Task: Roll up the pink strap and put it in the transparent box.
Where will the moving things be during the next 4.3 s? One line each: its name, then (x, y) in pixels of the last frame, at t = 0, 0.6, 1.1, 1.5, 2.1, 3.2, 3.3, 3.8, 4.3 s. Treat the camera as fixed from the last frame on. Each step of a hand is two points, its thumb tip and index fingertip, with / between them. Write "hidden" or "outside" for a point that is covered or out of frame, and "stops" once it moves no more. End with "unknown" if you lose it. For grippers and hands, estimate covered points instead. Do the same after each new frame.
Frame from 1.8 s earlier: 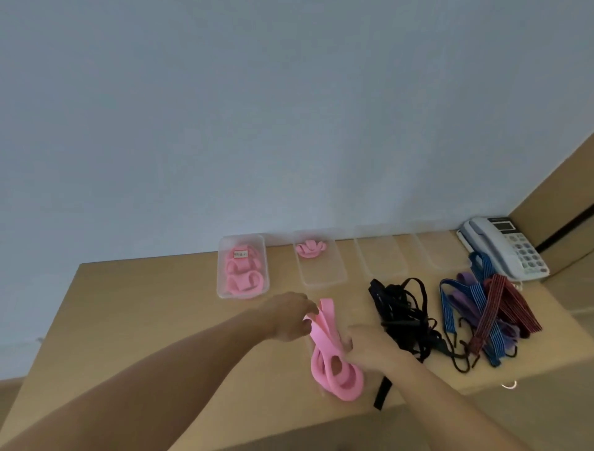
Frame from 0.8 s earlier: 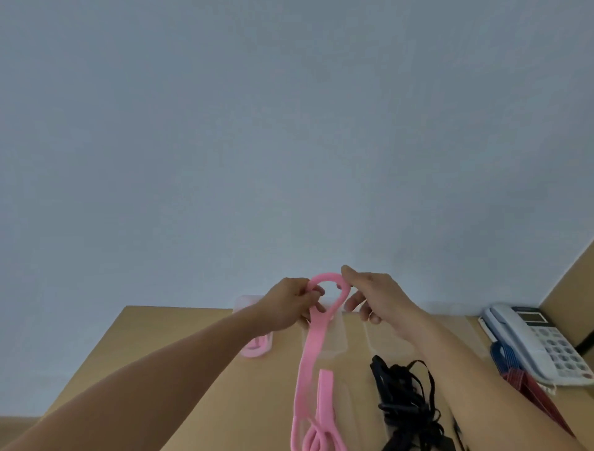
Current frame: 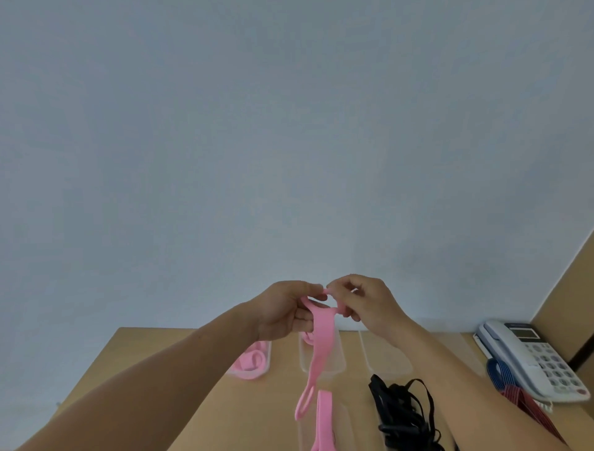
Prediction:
pink strap with loop ends: (321, 348) (321, 363) (319, 350) (319, 348) (325, 352) (322, 340) (326, 330) (326, 353) (323, 311)
left hand: (324, 292)/(327, 300) (318, 300)/(329, 302) (322, 300)/(332, 303) (326, 291)/(322, 285) (327, 293)/(334, 293) (327, 294)/(325, 282) (329, 297)/(333, 295) (330, 296)/(347, 294) (322, 299)/(324, 282)
right hand: (330, 284)/(326, 293) (330, 291)/(329, 290) (331, 297)/(330, 297) (331, 286)/(331, 290) (333, 285)/(339, 286) (334, 284)/(333, 290) (334, 285)/(333, 287) (332, 289)/(329, 283) (336, 273)/(334, 289)

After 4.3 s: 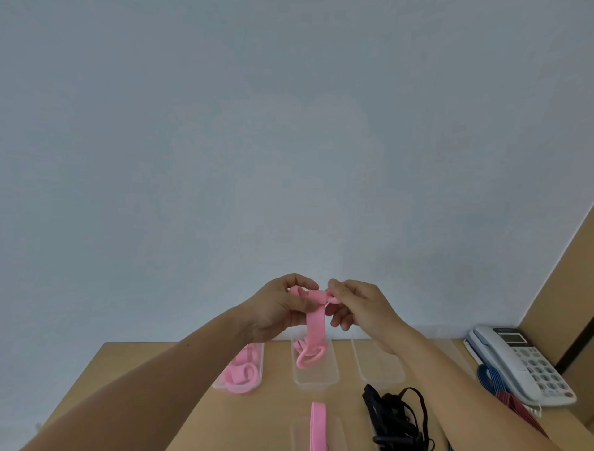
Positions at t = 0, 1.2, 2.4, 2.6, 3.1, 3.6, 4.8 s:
pink strap with loop ends: (316, 323) (313, 348) (323, 341) (325, 322) (319, 329) (319, 317) (322, 315)
left hand: (315, 310)/(316, 293) (317, 309)/(317, 292) (320, 315)/(320, 293) (323, 315)/(325, 299) (318, 315)/(320, 305) (320, 309)/(320, 291) (321, 312)/(319, 290)
right hand: (328, 285)/(326, 300) (328, 293)/(325, 300) (331, 291)/(332, 300) (329, 301)/(332, 298) (324, 307)/(327, 292) (329, 290)/(328, 300) (328, 297)/(329, 308)

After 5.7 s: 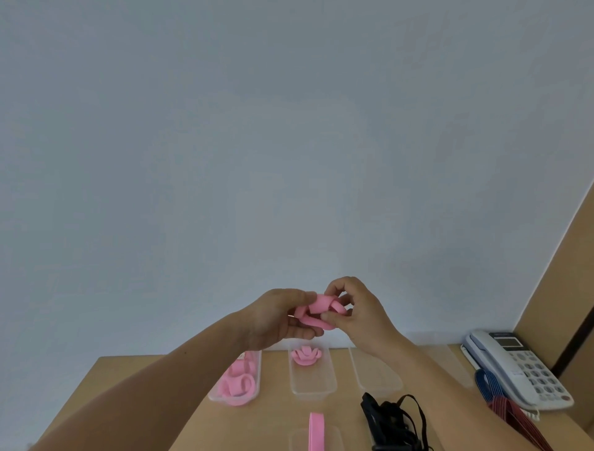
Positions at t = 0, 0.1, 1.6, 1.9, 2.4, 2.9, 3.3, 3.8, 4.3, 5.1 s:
pink strap with loop ends: (320, 310) (320, 309) (281, 313) (289, 316) (310, 310) (309, 334) (310, 352) (310, 363) stops
left hand: (314, 298)/(325, 311) (313, 298)/(324, 310) (284, 314)/(267, 309) (289, 318)/(281, 310) (309, 310)/(307, 306) (310, 338)/(304, 328) (304, 354)/(305, 352) (296, 358)/(300, 350) (287, 383)/(289, 374) (303, 364)/(300, 359)
right hand: (325, 315)/(327, 298) (325, 314)/(327, 297) (288, 300)/(304, 314) (306, 312)/(306, 316) (316, 313)/(319, 312) (317, 337)/(312, 320) (311, 353)/(305, 348) (315, 360)/(317, 368) (316, 391)/(314, 375) (317, 375)/(319, 369)

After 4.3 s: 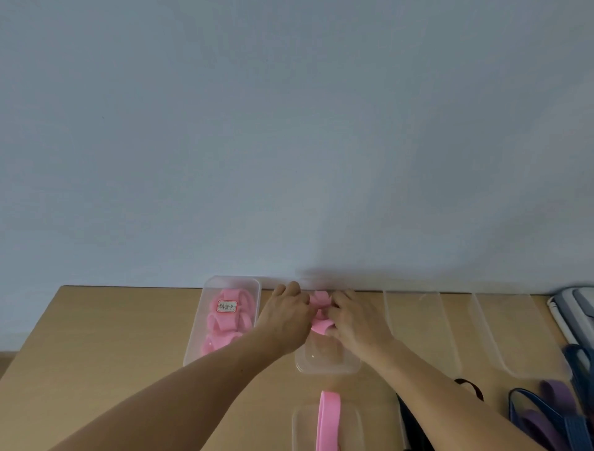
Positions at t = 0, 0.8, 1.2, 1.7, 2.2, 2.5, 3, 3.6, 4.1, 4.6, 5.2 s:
pink strap with loop ends: (321, 323) (325, 323) (325, 325) (321, 343) stops
pink strap with loop ends: (328, 428) (328, 428) (328, 428) (328, 428) (328, 428) outside outside outside outside (329, 450) outside
left hand: (293, 342)/(295, 336) (316, 324)/(312, 311) (314, 326)/(321, 299) (303, 352)/(315, 322) outside/(302, 432) outside/(303, 447) outside/(339, 423) outside outside outside/(319, 449) outside
right hand: (332, 352)/(330, 332) (335, 335)/(338, 328) (340, 337)/(337, 322) (334, 354)/(330, 339) outside outside outside outside outside outside outside

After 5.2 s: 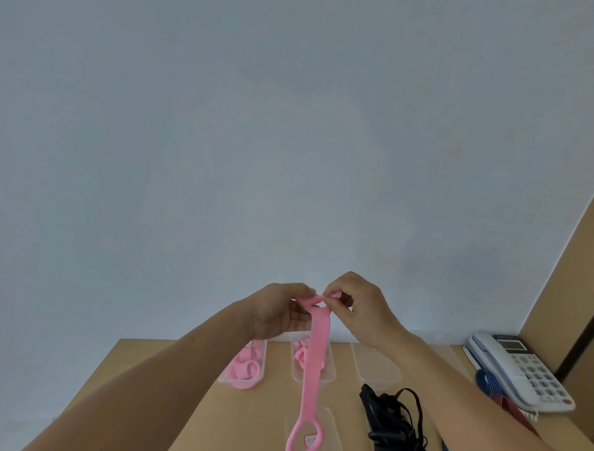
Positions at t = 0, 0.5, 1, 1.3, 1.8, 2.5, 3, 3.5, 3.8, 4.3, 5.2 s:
pink strap with loop ends: (314, 369) (305, 349) (327, 365) (324, 358) (319, 366) (309, 339) (323, 352) (328, 335) (309, 354) (315, 332) (316, 345)
left hand: (316, 298)/(321, 301) (319, 300)/(315, 289) (327, 294)/(319, 293) (318, 301)/(329, 307) (315, 299)/(321, 305) (320, 301)/(318, 286) (325, 295)/(324, 294) (327, 294)/(316, 286) (319, 297)/(319, 284) (313, 304)/(315, 292) (321, 301)/(317, 286)
right hand: (328, 298)/(325, 301) (327, 297)/(327, 304) (332, 291)/(334, 298) (330, 295)/(333, 299) (324, 298)/(321, 299) (327, 286)/(328, 300) (329, 286)/(330, 286) (331, 298)/(328, 287) (327, 291)/(324, 281) (320, 296)/(320, 289) (327, 290)/(329, 295)

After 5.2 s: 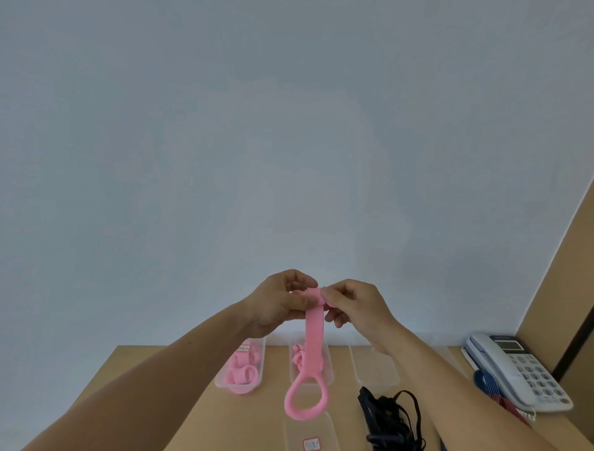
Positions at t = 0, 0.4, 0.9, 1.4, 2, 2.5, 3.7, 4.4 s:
pink strap with loop ends: (313, 348) (312, 325) (314, 324) (317, 329) (317, 323) (318, 316) (321, 306) (319, 306)
left hand: (316, 304)/(313, 289) (318, 308)/(316, 301) (312, 303)/(310, 288) (312, 313)/(320, 307) (317, 310)/(316, 294) (316, 315)/(314, 303) (314, 315)/(317, 309) (317, 294)/(313, 292)
right hand: (322, 293)/(324, 298) (321, 297)/(325, 290) (323, 290)/(325, 287) (319, 302)/(322, 287) (323, 285)/(323, 294) (319, 297)/(322, 286) (319, 308)/(324, 288) (321, 314)/(326, 294)

